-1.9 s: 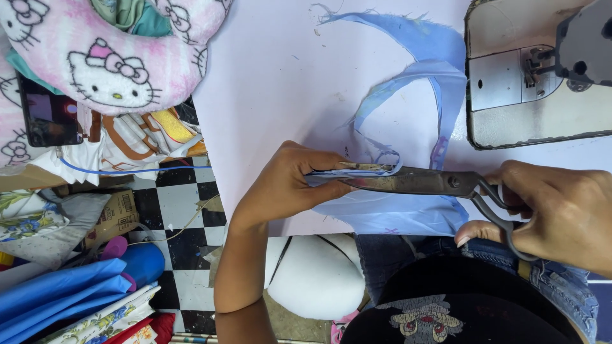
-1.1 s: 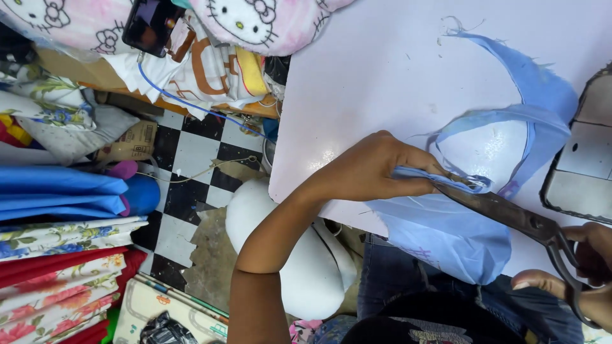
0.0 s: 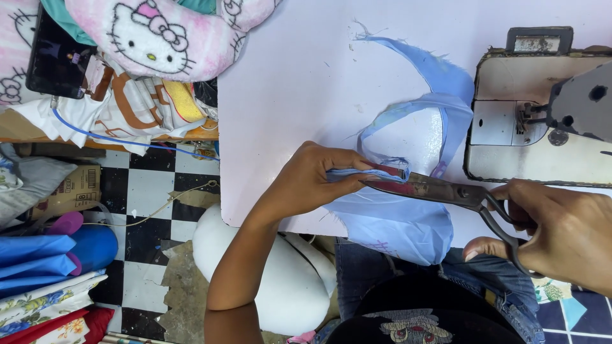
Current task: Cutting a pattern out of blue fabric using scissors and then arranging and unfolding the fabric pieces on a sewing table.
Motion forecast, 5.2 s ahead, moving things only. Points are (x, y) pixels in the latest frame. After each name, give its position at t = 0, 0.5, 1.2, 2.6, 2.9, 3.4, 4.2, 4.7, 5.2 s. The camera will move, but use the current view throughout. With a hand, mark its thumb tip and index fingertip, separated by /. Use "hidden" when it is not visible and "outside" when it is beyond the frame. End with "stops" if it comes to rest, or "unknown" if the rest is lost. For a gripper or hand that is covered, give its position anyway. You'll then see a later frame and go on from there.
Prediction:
large metal tailor scissors: (463, 194) (475, 190) (475, 194) (433, 212) (426, 213) (417, 216) (418, 221) (420, 241) (412, 237)
blue U-shaped fabric panel with purple grid print: (394, 216) (387, 212) (388, 218) (341, 181) (337, 187) (334, 188) (331, 190) (335, 200) (335, 201)
left hand: (365, 179)/(377, 166) (360, 179)/(367, 172) (363, 191)/(370, 185) (372, 179)/(356, 145) (368, 182)/(354, 147) (363, 192)/(352, 160) (359, 201)/(355, 169) (357, 215)/(354, 187) (362, 201)/(352, 169)
right hand: (468, 257)/(497, 196) (479, 253)/(512, 204) (483, 261)/(514, 208) (447, 230)/(427, 244) (436, 227)/(424, 247) (434, 245)/(416, 248) (413, 260)/(427, 262) (413, 287)/(426, 285) (407, 279)/(413, 275)

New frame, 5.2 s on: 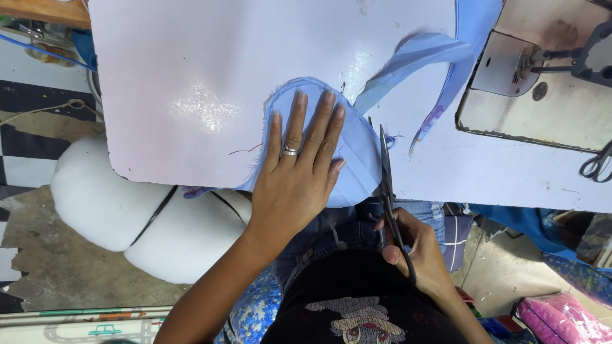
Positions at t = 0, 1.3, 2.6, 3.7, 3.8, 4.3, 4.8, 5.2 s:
large metal tailor scissors: (388, 198) (392, 200) (394, 205) (393, 199) (393, 200) (390, 200) (407, 191) (468, 193)
blue U-shaped fabric panel with purple grid print: (311, 153) (311, 153) (312, 156) (312, 158) (313, 158) (313, 160) (299, 161) (247, 84)
left hand: (347, 155)/(344, 109) (345, 159)/(343, 112) (344, 165)/(346, 119) (345, 170)/(348, 124) (345, 170)/(348, 124) (346, 173)/(350, 126) (338, 175)/(341, 124) (335, 38)/outside
right hand: (391, 250)/(379, 236) (385, 250)/(393, 243) (391, 256)/(396, 238) (383, 249)/(401, 243) (383, 248)/(403, 244) (381, 248)/(392, 235) (401, 240)/(410, 237) (460, 245)/(474, 226)

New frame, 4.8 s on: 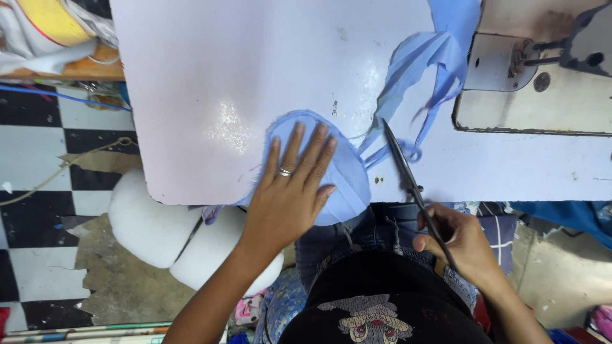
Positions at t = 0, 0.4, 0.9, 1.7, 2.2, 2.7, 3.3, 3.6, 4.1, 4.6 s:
large metal tailor scissors: (416, 193) (483, 190) (552, 117) (577, 130) stops
blue U-shaped fabric panel with purple grid print: (306, 174) (250, 113) (251, 89) (251, 89) hidden hidden hidden hidden (243, 70) (321, 141)
blue fabric offcut strips: (435, 53) (435, 53) (451, 32) (524, 199) hidden hidden hidden hidden hidden hidden
left hand: (339, 184)/(335, 138) (316, 66)/outside (452, 104)/(467, 15) (600, 221)/(578, 201) (602, 234)/(593, 221) (596, 247)/(598, 242) (475, 217)/(472, 206) (463, 218)/(462, 205) (373, 162)/(376, 146) (370, 202)/(379, 179)
right hand: (412, 242)/(424, 239) (479, 244)/(494, 224) (561, 165)/(586, 128) outside/(531, 156) (577, 230)/(570, 223) (592, 254)/(575, 247) (524, 140)/(524, 133) (512, 149)/(506, 141) (486, 217)/(483, 211) (420, 213)/(414, 198)

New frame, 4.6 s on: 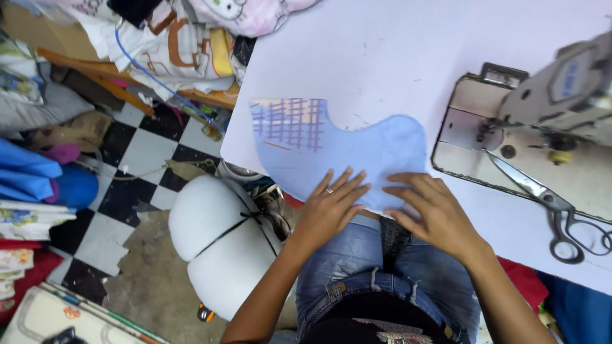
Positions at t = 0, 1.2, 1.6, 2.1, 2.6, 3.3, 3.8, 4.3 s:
blue U-shaped fabric panel with purple grid print: (339, 160) (344, 160) (340, 164) (344, 162) (345, 92) (343, 98) (356, 83) (346, 86)
mostly plain blue U-shaped fabric panel: hidden hidden hidden hidden hidden hidden (195, 159) outside
left hand: (361, 208)/(371, 188) (304, 192)/(306, 190) (320, 195)/(321, 193) (323, 196)/(327, 197) (296, 197)/(297, 197) (252, 153)/(251, 164) (115, 195)/(117, 197) outside
right hand: (390, 207)/(386, 193) (346, 180)/(346, 180) (334, 183)/(335, 183) (326, 199)/(326, 188) (408, 35)/(413, 40) (340, 91)/(328, 67) (353, 78)/(353, 49) (283, 128)/(274, 102)

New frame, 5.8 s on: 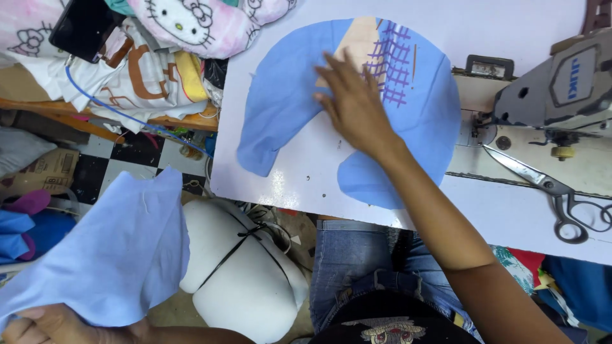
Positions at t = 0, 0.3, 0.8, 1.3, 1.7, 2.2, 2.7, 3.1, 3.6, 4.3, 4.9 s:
blue U-shaped fabric panel with purple grid print: (359, 91) (358, 86) (278, 116) (302, 107) (331, 97) (352, 86) (382, 85) stops
mostly plain blue U-shaped fabric panel: hidden (125, 223) (270, 218) (216, 184) (256, 186) (221, 213) (317, 181) (350, 161) (336, 177) (353, 293) (336, 88)
right hand: (316, 97)/(313, 73) (316, 105)/(323, 68) (282, 155)/(278, 152) unknown

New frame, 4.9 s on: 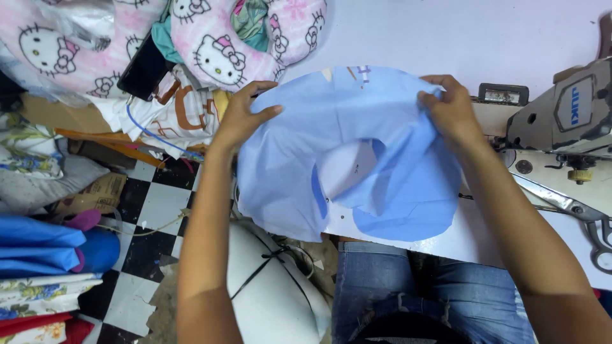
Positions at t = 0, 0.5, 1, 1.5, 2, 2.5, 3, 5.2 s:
blue U-shaped fabric panel with purple grid print: (411, 210) (411, 210) (411, 210) (411, 210) (411, 210) (411, 210) (353, 130) (339, 252)
mostly plain blue U-shaped fabric panel: (339, 124) (337, 125) (340, 143) (337, 142) (339, 142) (341, 138) (340, 140) (325, 110)
left hand: (282, 108)/(275, 85) (281, 104)/(279, 102) (278, 112)/(278, 115) (269, 110)/(268, 116) (270, 111)/(268, 117) (270, 111)/(267, 114) (285, 116)/(273, 107) (200, 123)/(198, 125)
right hand: (422, 96)/(422, 83) (394, 135)/(395, 121) (423, 189)/(410, 188) (408, 205)/(398, 199) (404, 213)/(392, 207) (469, 193)/(466, 194) (398, 113)/(405, 106) (585, 78)/(545, 73)

